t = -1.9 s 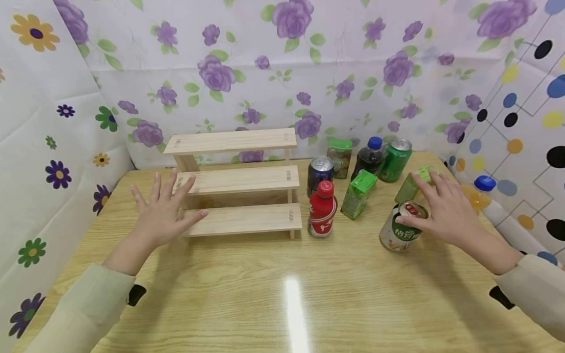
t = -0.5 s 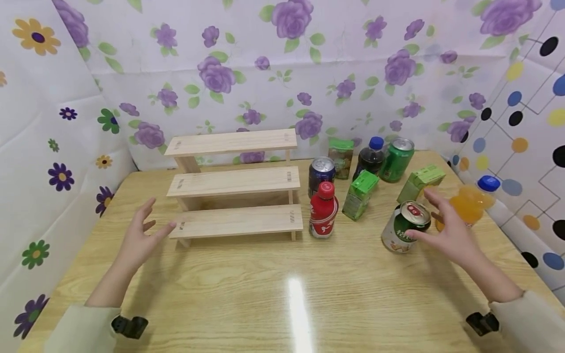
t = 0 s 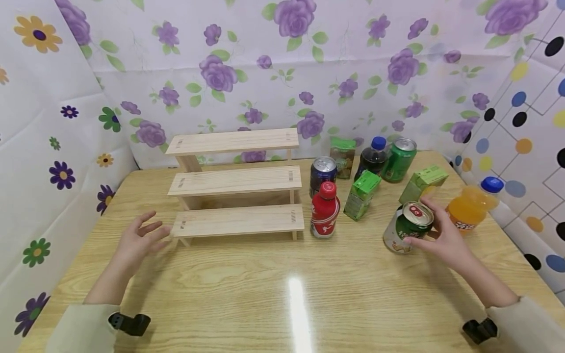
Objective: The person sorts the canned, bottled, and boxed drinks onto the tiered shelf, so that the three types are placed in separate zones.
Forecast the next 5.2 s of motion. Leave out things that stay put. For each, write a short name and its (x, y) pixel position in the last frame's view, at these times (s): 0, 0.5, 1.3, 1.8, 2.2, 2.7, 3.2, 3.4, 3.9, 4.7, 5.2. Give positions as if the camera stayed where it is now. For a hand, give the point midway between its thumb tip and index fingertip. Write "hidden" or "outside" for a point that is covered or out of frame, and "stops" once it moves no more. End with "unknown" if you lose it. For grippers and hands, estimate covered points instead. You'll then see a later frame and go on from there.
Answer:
green and white kvass can: (406, 228) (406, 228) (407, 232) (410, 229) (408, 214) (407, 184) (384, 148) (372, 136) (335, 106) (258, 90) (225, 99)
left hand: (163, 217) (174, 222) (177, 225) stops
right hand: (407, 216) (403, 219) (405, 223) (406, 219) (406, 206) (403, 176) (379, 138) (366, 127) (329, 98) (255, 81) (223, 91)

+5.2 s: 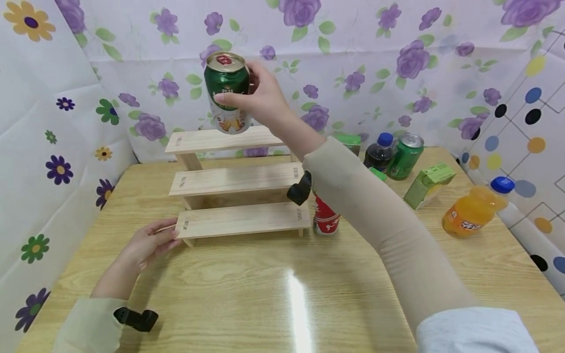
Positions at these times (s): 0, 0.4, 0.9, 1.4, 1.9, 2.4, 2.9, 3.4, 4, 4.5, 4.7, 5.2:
green and white kvass can: (228, 94) (214, 105) (206, 118) (202, 117) (200, 117) (190, 117) stops
right hand: (225, 85) (210, 95) (202, 106) (199, 106) (210, 120) (202, 121) (204, 112) (216, 101) (263, 99) (302, 107) (315, 110) (353, 116)

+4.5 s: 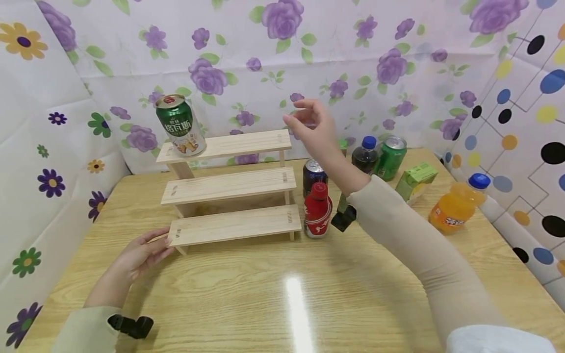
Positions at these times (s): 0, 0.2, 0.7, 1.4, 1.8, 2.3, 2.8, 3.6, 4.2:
right hand: (286, 113) (299, 115) (334, 121) (388, 119) (400, 120) (394, 126) (391, 134) (388, 145) (386, 147)

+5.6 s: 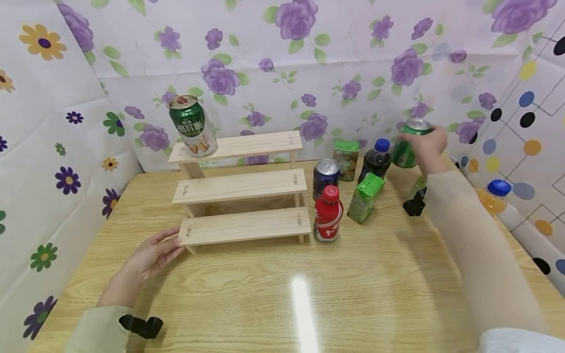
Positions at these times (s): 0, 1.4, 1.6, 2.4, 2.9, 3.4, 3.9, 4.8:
green Sprite can: (409, 145) (418, 94) (411, 89) (352, 85) (307, 87) (271, 102) (254, 120) (238, 118)
right hand: (407, 130) (418, 77) (411, 72) (352, 66) (305, 72) (266, 89) (248, 107) (231, 104)

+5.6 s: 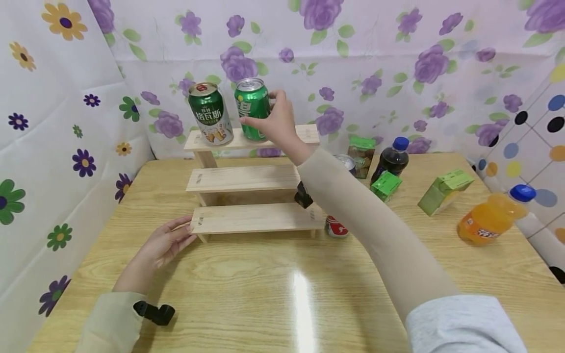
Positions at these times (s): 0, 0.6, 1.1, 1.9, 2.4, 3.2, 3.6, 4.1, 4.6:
dark blue soda can: (346, 164) (346, 164) (346, 164) (346, 164) (346, 164) (346, 164) (347, 175) stops
right hand: (252, 107) (250, 110) (258, 108) (319, 99) (339, 128) (339, 156) (336, 162) (336, 166) (335, 169)

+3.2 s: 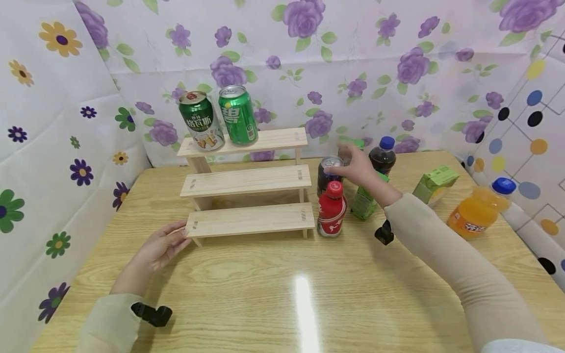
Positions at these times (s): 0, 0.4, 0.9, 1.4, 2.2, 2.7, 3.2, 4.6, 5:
dark blue soda can: (328, 175) (329, 174) (329, 173) (328, 173) (326, 172) (326, 159) (327, 135) (279, 113) (279, 112)
right hand: (327, 157) (325, 163) (326, 167) (325, 170) (324, 168) (324, 149) (325, 121) (274, 99) (273, 98)

